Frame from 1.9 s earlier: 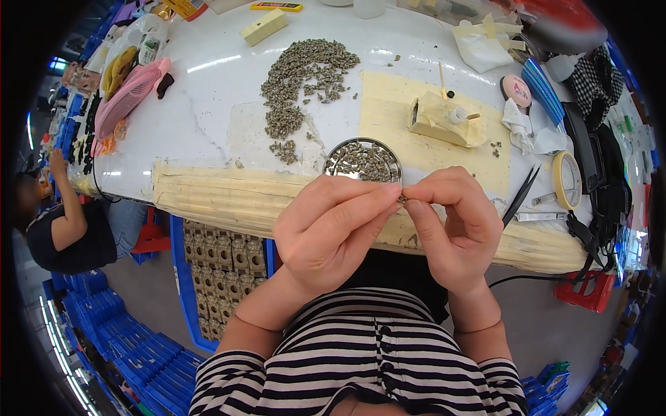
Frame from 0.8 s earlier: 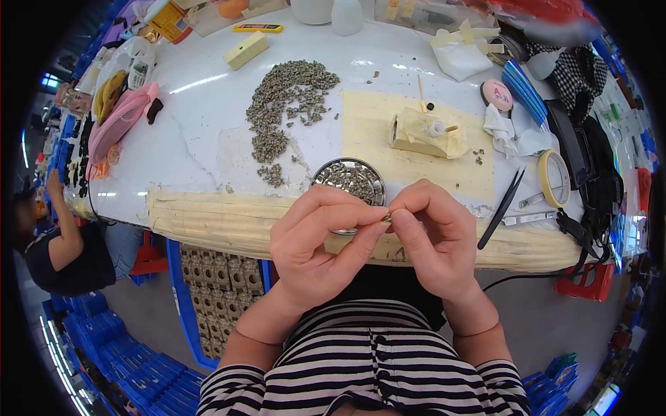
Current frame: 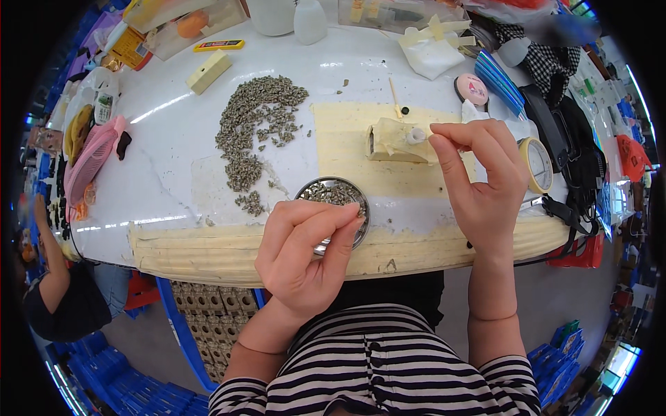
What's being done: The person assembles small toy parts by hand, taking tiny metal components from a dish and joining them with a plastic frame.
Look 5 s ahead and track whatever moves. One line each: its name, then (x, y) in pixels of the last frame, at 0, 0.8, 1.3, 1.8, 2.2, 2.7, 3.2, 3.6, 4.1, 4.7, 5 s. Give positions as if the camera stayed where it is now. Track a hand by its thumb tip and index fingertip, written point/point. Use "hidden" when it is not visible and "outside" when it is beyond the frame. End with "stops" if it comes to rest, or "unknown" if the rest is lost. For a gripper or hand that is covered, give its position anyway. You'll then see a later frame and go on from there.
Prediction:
needle applicator with tan handle: (428, 134) (405, 204) (401, 203) (403, 202) (404, 201) (406, 197) (404, 199) (406, 194) (469, 147) (427, 134) (427, 134)
right hand: (437, 140)/(445, 135) (422, 202)/(416, 185) (417, 201)/(412, 186) (420, 201)/(415, 186) (419, 196)/(414, 185) (423, 190)/(416, 180) (419, 191)/(412, 181) (429, 183)/(412, 181) (478, 140)/(475, 141) (405, 188)/(408, 174) (369, 218)/(372, 213)

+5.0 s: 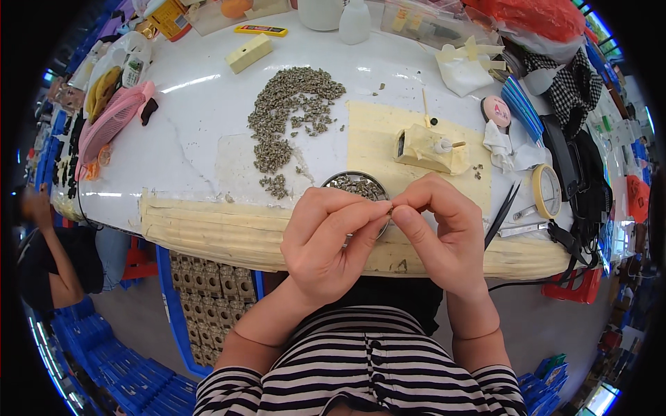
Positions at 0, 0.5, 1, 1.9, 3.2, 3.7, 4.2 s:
tiny grey-brown toy part assembly: (391, 209) (392, 218) (394, 230) (394, 216) stops
left hand: (381, 215)/(382, 204) (383, 219)/(382, 208) (386, 233)/(388, 219) (382, 221)/(383, 210) stops
right hand: (391, 215)/(394, 211) (394, 220)/(395, 215) (396, 229)/(392, 226) (399, 224)/(405, 210) (395, 227)/(400, 210) (399, 224)/(408, 214) (394, 225)/(402, 208)

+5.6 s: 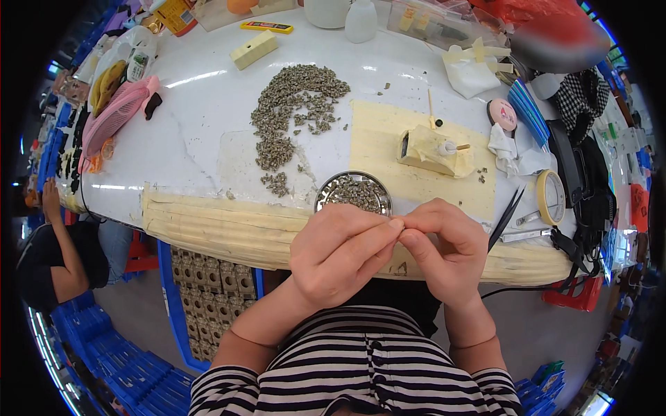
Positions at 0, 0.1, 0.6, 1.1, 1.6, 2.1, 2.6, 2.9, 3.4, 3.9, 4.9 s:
left hand: (388, 235)/(395, 222) (389, 236)/(396, 222) (383, 224)/(385, 214) (389, 234)/(394, 223) (383, 222)/(386, 212) (390, 234)/(395, 223) (385, 224)/(385, 215) stops

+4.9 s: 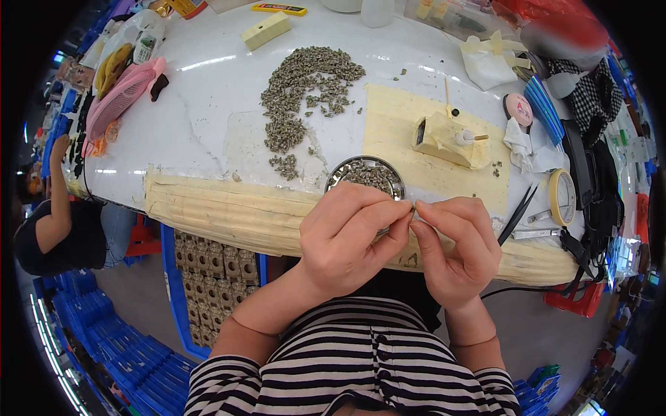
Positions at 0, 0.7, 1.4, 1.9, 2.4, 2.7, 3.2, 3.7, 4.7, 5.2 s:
tiny grey-brown toy part assembly: (413, 210) (424, 223) (415, 210) (421, 223) (413, 210) (413, 214) (421, 219) (415, 211) (415, 213) (423, 220)
left hand: (400, 214)/(403, 204) (405, 225)/(417, 218) (400, 218)/(405, 206) (403, 228)/(412, 218) (400, 214)/(403, 205) (400, 222)/(406, 211) (404, 225)/(412, 215) (402, 215)/(404, 208) (400, 217)/(406, 208) (405, 226)/(413, 218)
right hand: (410, 222)/(423, 205) (413, 235)/(424, 219) (409, 223)/(420, 202) (412, 234)/(420, 216) (410, 223)/(420, 202) (407, 226)/(414, 201) (411, 230)/(424, 220) (411, 225)/(418, 202) (410, 226)/(416, 203) (413, 234)/(426, 217)

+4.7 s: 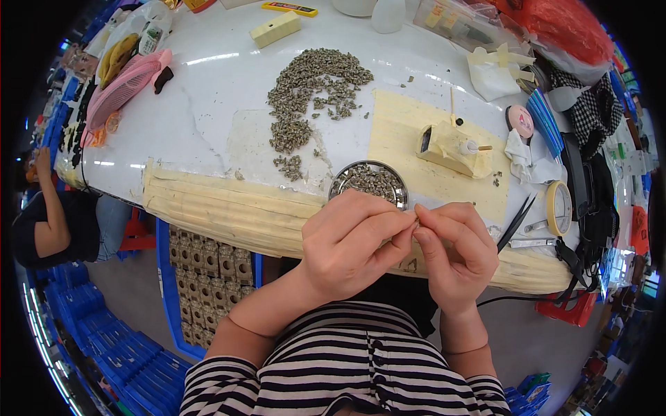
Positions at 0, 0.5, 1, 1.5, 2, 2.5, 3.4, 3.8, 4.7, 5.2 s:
right hand: (411, 232)/(419, 209) (414, 240)/(428, 223) (410, 231)/(420, 210) (411, 240)/(424, 223) (413, 235)/(429, 222) (410, 230)/(423, 218) (419, 227)/(423, 223) (411, 231)/(422, 213) (406, 242)/(415, 219) (409, 233)/(419, 219)

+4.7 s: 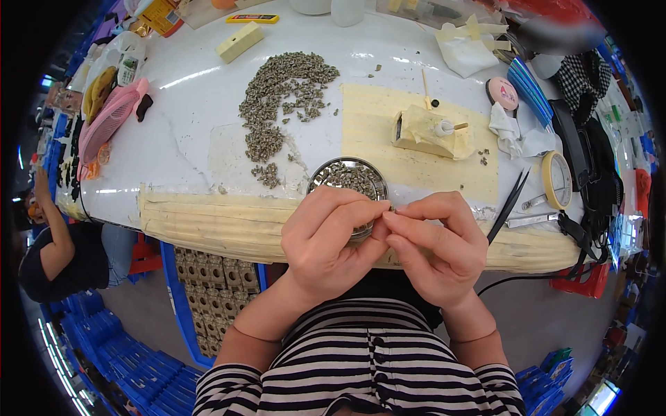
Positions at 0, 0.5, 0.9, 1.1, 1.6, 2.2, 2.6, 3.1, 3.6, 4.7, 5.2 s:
tiny grey-brown toy part assembly: (392, 209) (397, 216) (393, 211) (393, 209) (392, 210) (399, 219) (393, 216) (394, 214) (405, 223) (397, 217) (408, 229)
right hand: (391, 235)/(393, 211) (393, 226)/(401, 210) (390, 227)/(400, 207) (393, 224)/(399, 206) (386, 233)/(392, 214) (397, 223)/(400, 209) (393, 229)/(402, 213) (392, 226)/(402, 212) (405, 218)/(410, 220) (395, 225)/(406, 212) (407, 223)/(410, 222)

